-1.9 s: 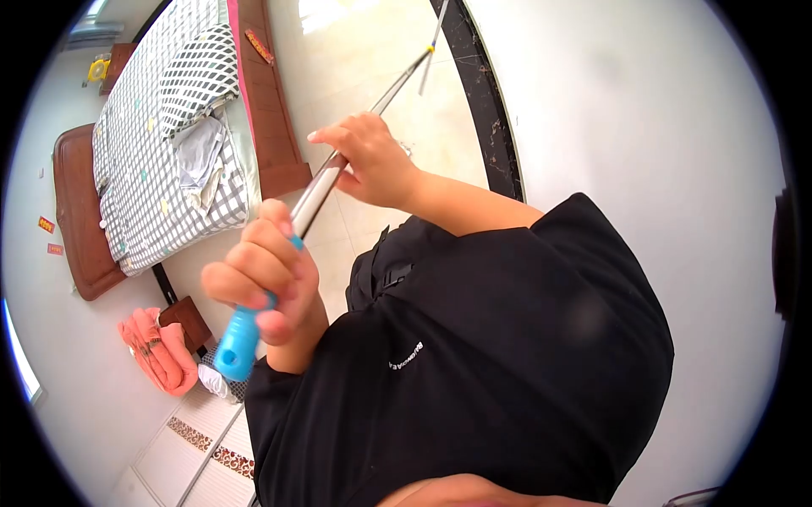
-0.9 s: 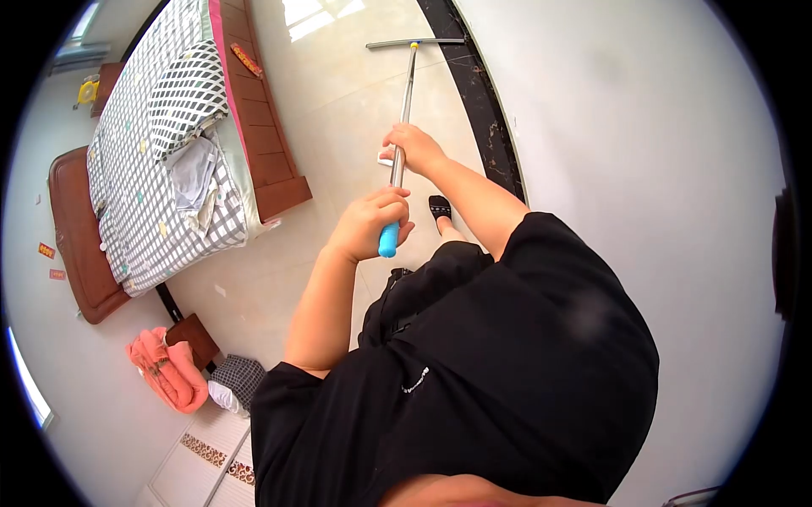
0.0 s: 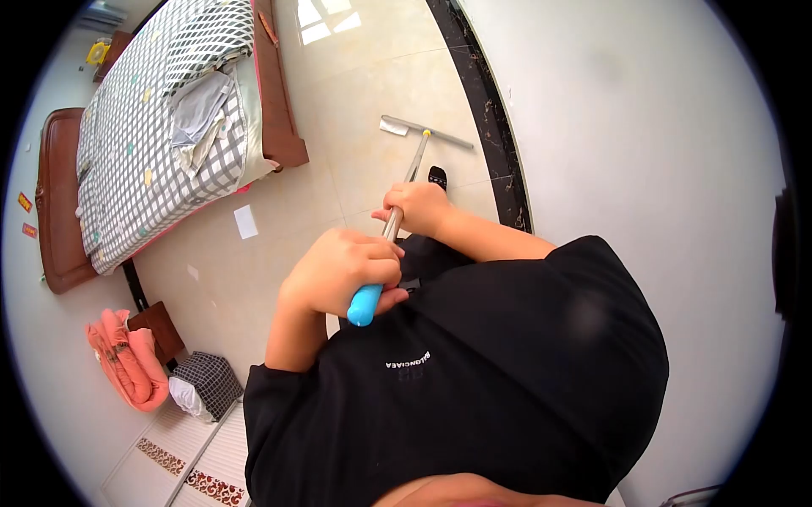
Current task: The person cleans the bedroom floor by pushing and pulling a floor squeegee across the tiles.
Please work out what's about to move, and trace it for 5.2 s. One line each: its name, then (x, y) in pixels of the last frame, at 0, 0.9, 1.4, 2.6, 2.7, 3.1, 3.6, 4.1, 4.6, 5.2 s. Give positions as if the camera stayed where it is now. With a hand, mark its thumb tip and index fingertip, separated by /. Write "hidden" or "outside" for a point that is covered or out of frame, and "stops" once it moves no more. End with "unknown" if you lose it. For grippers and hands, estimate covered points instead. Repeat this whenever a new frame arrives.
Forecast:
floor squeegee with blue grip: (410, 177) (339, 100) (334, 126) (309, 147) (304, 128) (294, 99) (343, 47) (433, 47) (406, 153) (380, 250)
crumpled white tissue: (395, 127) (403, 154) (405, 161) (405, 161) (405, 161) (405, 161) (405, 161) (405, 161) (405, 161) (410, 179)
left hand: (397, 289)/(380, 283) (378, 162)/(362, 165) (370, 188)/(356, 195) (320, 235)/(285, 221) (314, 189)/(279, 185) (295, 101)/(269, 104) (385, 46)/(371, 29) (464, 104)/(463, 82) (395, 247)/(375, 239) (316, 389)/(301, 373)
right hand: (375, 215)/(394, 210) (340, 130)/(351, 125) (334, 157)/(347, 154) (307, 192)/(310, 180) (306, 175)/(304, 164) (299, 140)/(289, 135) (341, 73)/(330, 72) (418, 78)/(419, 71) (396, 179)/(385, 162) (351, 271)/(341, 264)

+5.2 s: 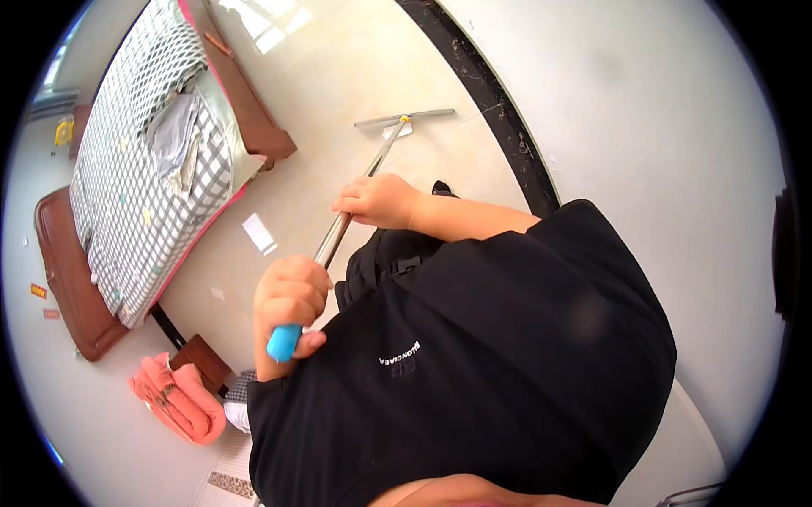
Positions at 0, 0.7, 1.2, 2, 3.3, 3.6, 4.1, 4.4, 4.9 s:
floor squeegee with blue grip: (369, 174) (512, 93) (510, 104) (302, 225) (269, 237) (270, 273) (378, 165) (411, 135) (355, 215)
crumpled white tissue: (398, 131) hidden hidden (375, 143) (357, 163) (352, 194) (358, 190) stops
left hand: (327, 338)/(308, 324) (460, 152)/(428, 146) (500, 153)/(479, 147) (223, 340)/(224, 338) (226, 340)/(224, 344) (216, 381)/(215, 380) (338, 260)/(325, 266) (379, 211)/(370, 217) (267, 333)/(269, 329)
right hand: (352, 217)/(339, 210) (440, 120)/(441, 106) (459, 117)/(461, 110) (285, 255)/(280, 250) (272, 261)/(270, 253) (263, 292)/(259, 289) (358, 173)/(356, 169) (391, 145)/(393, 144) (314, 243)/(317, 237)

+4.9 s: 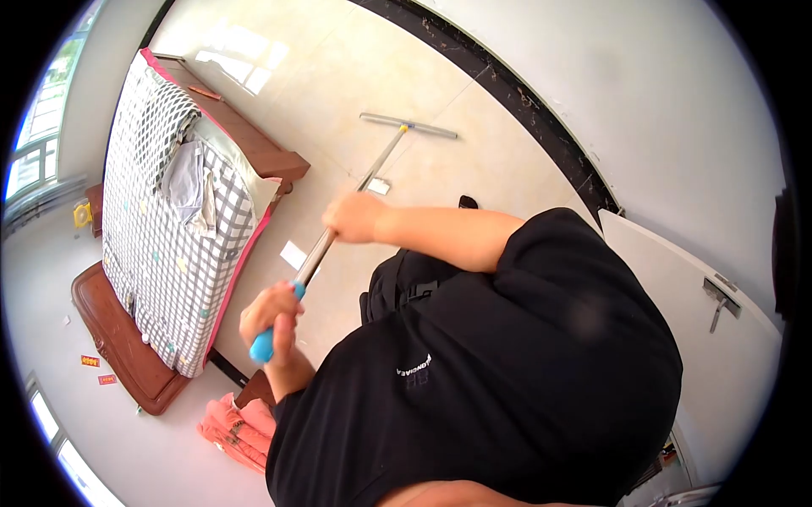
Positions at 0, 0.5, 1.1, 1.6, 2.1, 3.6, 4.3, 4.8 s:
floor squeegee with blue grip: (362, 189) (416, 217) (583, 201) (489, 202) (332, 291) (428, 284) (553, 295) (533, 278)
left hand: (286, 317)/(290, 316) (335, 415)/(317, 402) (548, 279)/(546, 276) (409, 303)/(400, 304) (262, 410)/(261, 409) (337, 414)/(326, 408) (509, 358)/(505, 354) (472, 339)/(467, 340)
right hand: (335, 234)/(337, 228) (372, 268)/(377, 263) (536, 207)/(542, 205) (426, 221)/(431, 213) (308, 326)/(306, 320) (367, 303)/(364, 293) (533, 280)/(536, 280) (489, 270)/(491, 269)

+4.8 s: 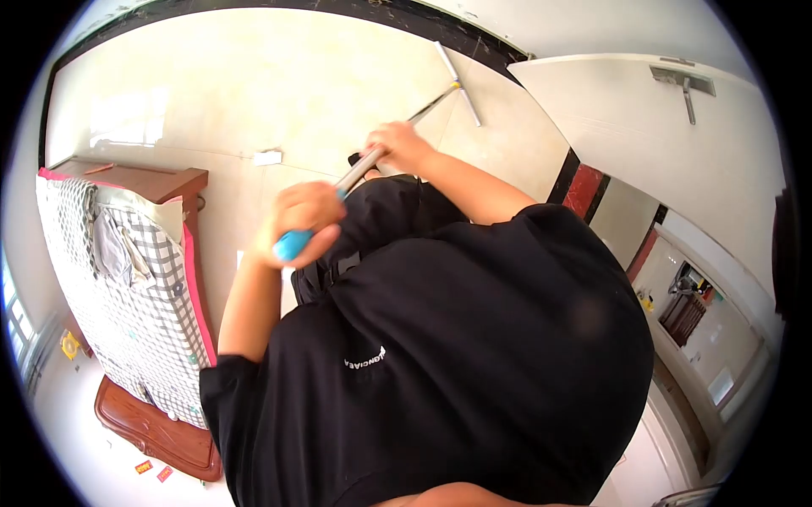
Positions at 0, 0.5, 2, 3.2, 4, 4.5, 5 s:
floor squeegee with blue grip: (406, 127) (245, 249) (365, 455) (301, 413) (276, 452) (288, 462) (257, 464)
left hand: (336, 226)/(324, 228) (241, 410)/(240, 411) (349, 478)/(340, 484) (251, 427)/(242, 438) (284, 478)/(283, 474) (298, 481)/(300, 480) (261, 475)/(267, 478)
right hand: (371, 156)/(372, 152) (274, 286)/(262, 285) (361, 424)/(363, 434) (282, 386)/(287, 389) (281, 425)/(284, 432) (292, 444)/(291, 448) (269, 452)/(266, 454)

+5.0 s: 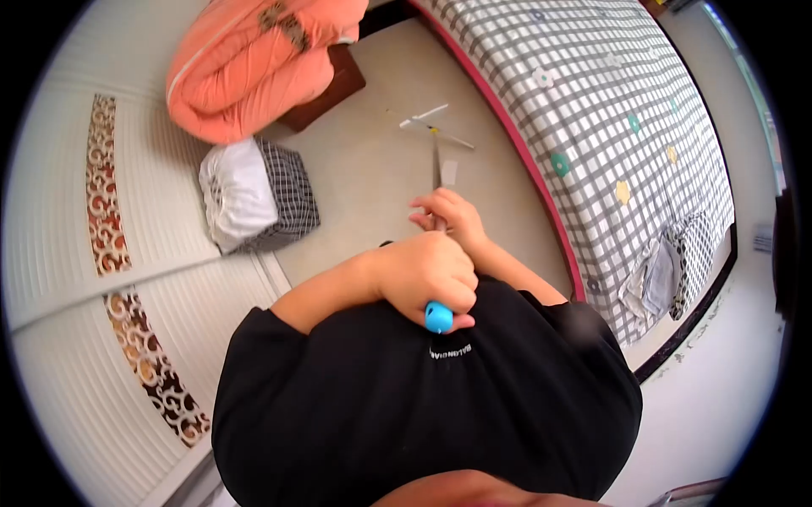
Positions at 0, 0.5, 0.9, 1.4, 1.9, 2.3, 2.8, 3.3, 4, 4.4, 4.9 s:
floor squeegee with blue grip: (438, 188) (413, 45) outside outside (407, 23) (441, 79) (460, 100) (447, 45) (408, 4) (397, 16) (421, 9)
left hand: (468, 319)/(439, 300) (439, 105)/(420, 93) (386, 9)/(373, 1) outside (444, 54)/(426, 49) (491, 144)/(469, 134) (483, 147)/(491, 96) (448, 80)/(459, 66) (408, 23)/(410, 19) (399, 35)/(396, 31) (424, 32)/(425, 25)
right hand: (413, 218)/(416, 205) (400, 84)/(394, 75) (370, 21)/(366, 13) (369, 11)/(366, 7) (404, 64)/(405, 55) (436, 122)/(436, 114) (465, 133)/(460, 123) (459, 29)/(461, 18) (422, 20)/(424, 9) (419, 31)/(419, 21) (445, 20)/(442, 10)

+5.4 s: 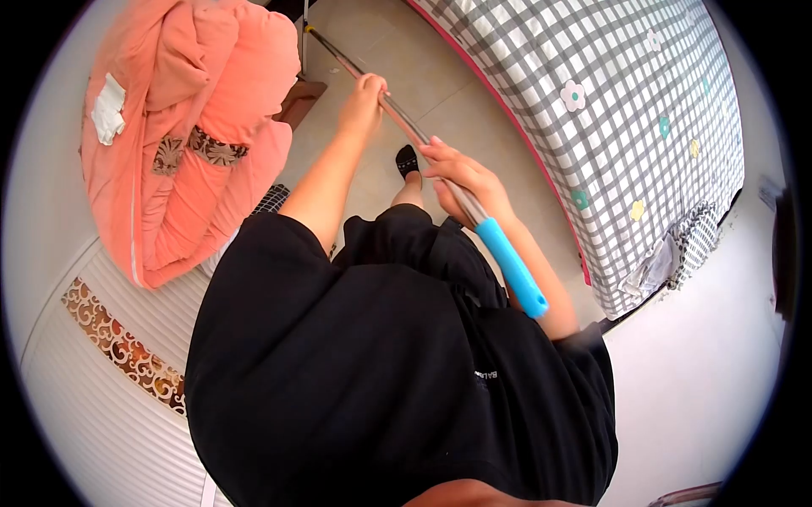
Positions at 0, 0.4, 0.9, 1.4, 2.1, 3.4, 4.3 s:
floor squeegee with blue grip: (379, 96) (400, 106) (459, 128) (488, 179) (353, 112) (523, 239) (486, 344)
left hand: (379, 93)/(383, 88) (396, 105)/(401, 101) (460, 133)/(466, 130) (491, 184)/(494, 177) (356, 102)/(348, 97) (517, 237)/(522, 233) (484, 313)/(490, 310)
right hand: (443, 185)/(431, 176) (446, 186)/(441, 177) (517, 225)/(515, 222) (555, 290)/(560, 290) (431, 267)/(448, 257) (589, 355)/(580, 359) (560, 429)/(558, 421)

